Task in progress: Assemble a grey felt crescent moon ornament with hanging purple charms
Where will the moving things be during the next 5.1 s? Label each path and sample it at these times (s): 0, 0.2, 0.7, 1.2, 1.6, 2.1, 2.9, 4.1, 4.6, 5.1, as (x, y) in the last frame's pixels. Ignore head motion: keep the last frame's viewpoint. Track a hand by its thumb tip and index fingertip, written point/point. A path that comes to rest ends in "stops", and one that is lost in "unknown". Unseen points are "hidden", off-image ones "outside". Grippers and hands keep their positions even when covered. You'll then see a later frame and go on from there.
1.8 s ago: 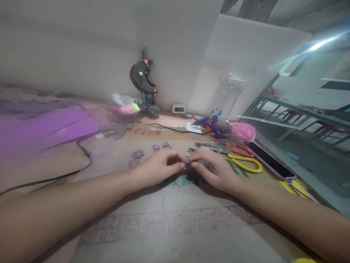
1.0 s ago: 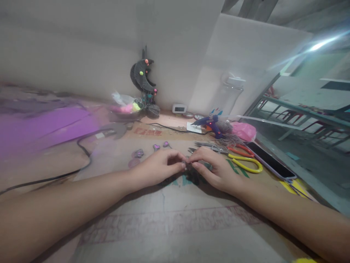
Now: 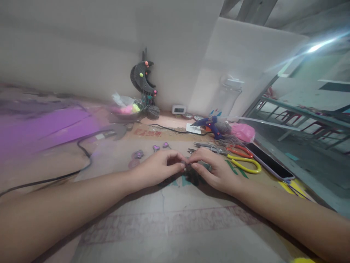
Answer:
right hand: (193, 165)/(188, 165) (193, 165)/(187, 165) (193, 165)/(187, 166) (193, 165)/(187, 166) (192, 165)/(187, 166) (193, 166)/(187, 166) (192, 167)/(186, 166) (191, 167)/(185, 167) (186, 171)/(186, 161) (189, 164)/(188, 167)

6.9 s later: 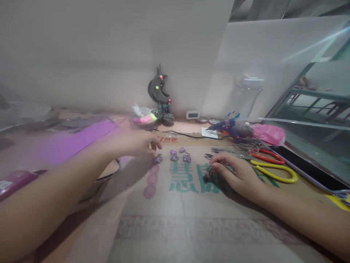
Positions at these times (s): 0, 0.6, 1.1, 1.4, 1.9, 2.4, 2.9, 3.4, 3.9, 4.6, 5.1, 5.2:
grey cord with purple charm: (207, 175) (208, 176) (205, 177) (205, 176) (203, 174) (202, 171) (203, 175) (202, 169) (201, 173) (202, 176) (205, 180) (207, 180)
purple flower charm: (158, 159) (191, 174) (200, 183) (198, 183) (196, 184) (195, 186) (193, 185) (191, 185) hidden hidden (194, 186) (194, 186)
left hand: (157, 154)/(160, 150) (197, 179)/(196, 166) (204, 176)/(202, 180) (204, 175)/(205, 172) (207, 185)/(208, 188) (202, 166)/(204, 179) (206, 173)/(203, 179) (200, 169)/(199, 173) (200, 173)/(198, 178) (203, 178)/(200, 185) (173, 150)/(175, 149) (173, 152)/(175, 151)
right hand: (215, 163)/(212, 166) (215, 164)/(212, 167) (211, 170)/(207, 172) (210, 172)/(206, 175) (210, 180)/(204, 182) (209, 167)/(205, 170) (205, 171)/(205, 173) (208, 167)/(206, 170) (207, 168)/(205, 168) (205, 173)/(202, 174) (214, 167)/(213, 172) (214, 167)/(213, 172)

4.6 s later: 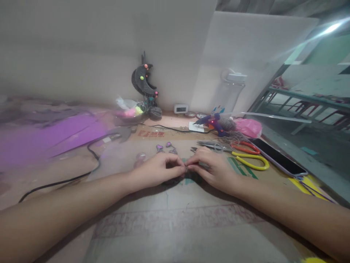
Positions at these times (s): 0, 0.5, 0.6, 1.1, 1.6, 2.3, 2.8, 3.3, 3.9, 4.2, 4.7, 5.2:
grey cord with purple charm: (186, 169) (189, 173) (190, 173) (191, 172) (191, 173) (188, 174) (187, 174) (187, 168) (184, 170) (182, 171) (177, 167) (178, 166)
purple flower charm: (160, 153) (160, 153) (160, 153) (164, 148) (172, 153) (158, 151) hidden hidden hidden hidden hidden hidden
purple flower charm: (173, 152) (173, 152) (173, 152) (173, 152) (177, 162) (173, 153) (176, 159) hidden hidden hidden hidden hidden
small thread snips: (194, 150) (194, 150) (194, 150) (194, 150) (194, 150) (194, 150) (194, 150) (194, 150) (194, 150) (194, 150) (194, 150) (201, 148)
left hand: (187, 170)/(185, 177) (159, 145)/(162, 143) (159, 147)/(162, 145) (161, 144)/(161, 144) (166, 152)/(163, 155) (158, 142)/(155, 143) (173, 157)/(173, 156) (183, 165)/(188, 158) (190, 165)/(191, 168) (184, 164)/(181, 169) (180, 157)/(175, 162) (182, 158)/(177, 162)
right hand: (189, 166)/(186, 167) (198, 159)/(197, 164) (198, 159)/(197, 164) (197, 160)/(196, 164) (196, 161)/(195, 165) (194, 163)/(193, 167) (194, 164)/(192, 167) (195, 160)/(194, 164) (193, 161)/(190, 163) (194, 160)/(190, 154) (217, 152)/(214, 147) (211, 150)/(201, 147)

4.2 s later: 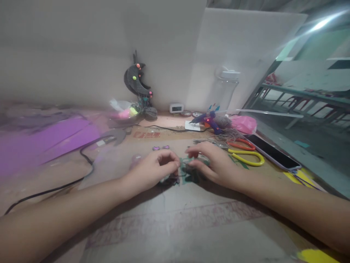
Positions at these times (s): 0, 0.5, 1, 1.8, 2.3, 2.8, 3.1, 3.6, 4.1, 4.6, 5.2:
grey cord with purple charm: (178, 172) (173, 167) (174, 166) (174, 156) (176, 157) (179, 158) (179, 158) (177, 158) (179, 159) stops
small thread snips: (189, 150) (189, 150) (197, 147) (188, 156) (186, 156) (186, 159) (186, 159) (185, 158) (185, 159) (185, 160) (196, 138)
left hand: (180, 164)/(178, 170) (176, 157)/(171, 162) (178, 158)/(173, 163) (175, 150)/(171, 156) (178, 154)/(173, 160) (179, 157)/(175, 163) (179, 159)/(176, 163) (178, 155)/(180, 161) (181, 161)/(179, 165) (180, 161)/(177, 166) (181, 160)/(179, 163)
right hand: (190, 160)/(186, 154) (213, 150)/(210, 145) (207, 148)/(197, 145) (198, 162)/(188, 158) (193, 157)/(188, 168) (190, 161)/(180, 162) (189, 162)/(180, 165) (189, 161)/(180, 165) (189, 162)/(179, 164) (189, 162)/(180, 165) (199, 143)/(194, 135)

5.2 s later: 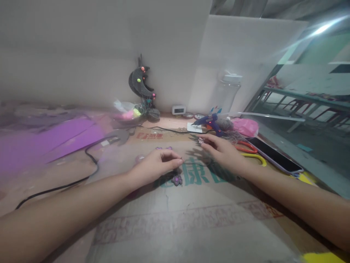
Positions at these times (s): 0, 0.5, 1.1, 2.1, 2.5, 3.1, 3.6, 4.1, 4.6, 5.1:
grey cord with purple charm: (180, 162) (180, 163) (181, 163) (181, 165) (182, 165) (188, 162) (189, 167) (190, 165) (190, 165) (189, 168)
purple flower charm: (177, 180) (177, 180) (177, 180) (177, 180) (177, 180) (177, 180) (183, 171) (182, 163) (182, 160) (183, 164)
small thread snips: (199, 140) (197, 148) (192, 160) (197, 151) (193, 151) stops
left hand: (184, 161)/(182, 164) (183, 161)/(182, 164) (182, 162)/(181, 166) (183, 162)/(182, 166) (183, 164)/(182, 165) (179, 171)/(185, 166) (184, 171)/(184, 171) (183, 163)/(181, 163) (183, 161)/(179, 161) (180, 165)/(179, 164)
right hand: (202, 145)/(197, 137) (200, 152)/(193, 146) (196, 162)/(188, 157) (200, 154)/(191, 149) (198, 151)/(194, 143) (197, 161)/(191, 162) (197, 165)/(193, 168) (196, 163)/(195, 167) (195, 167)/(193, 170) (194, 172)/(192, 173)

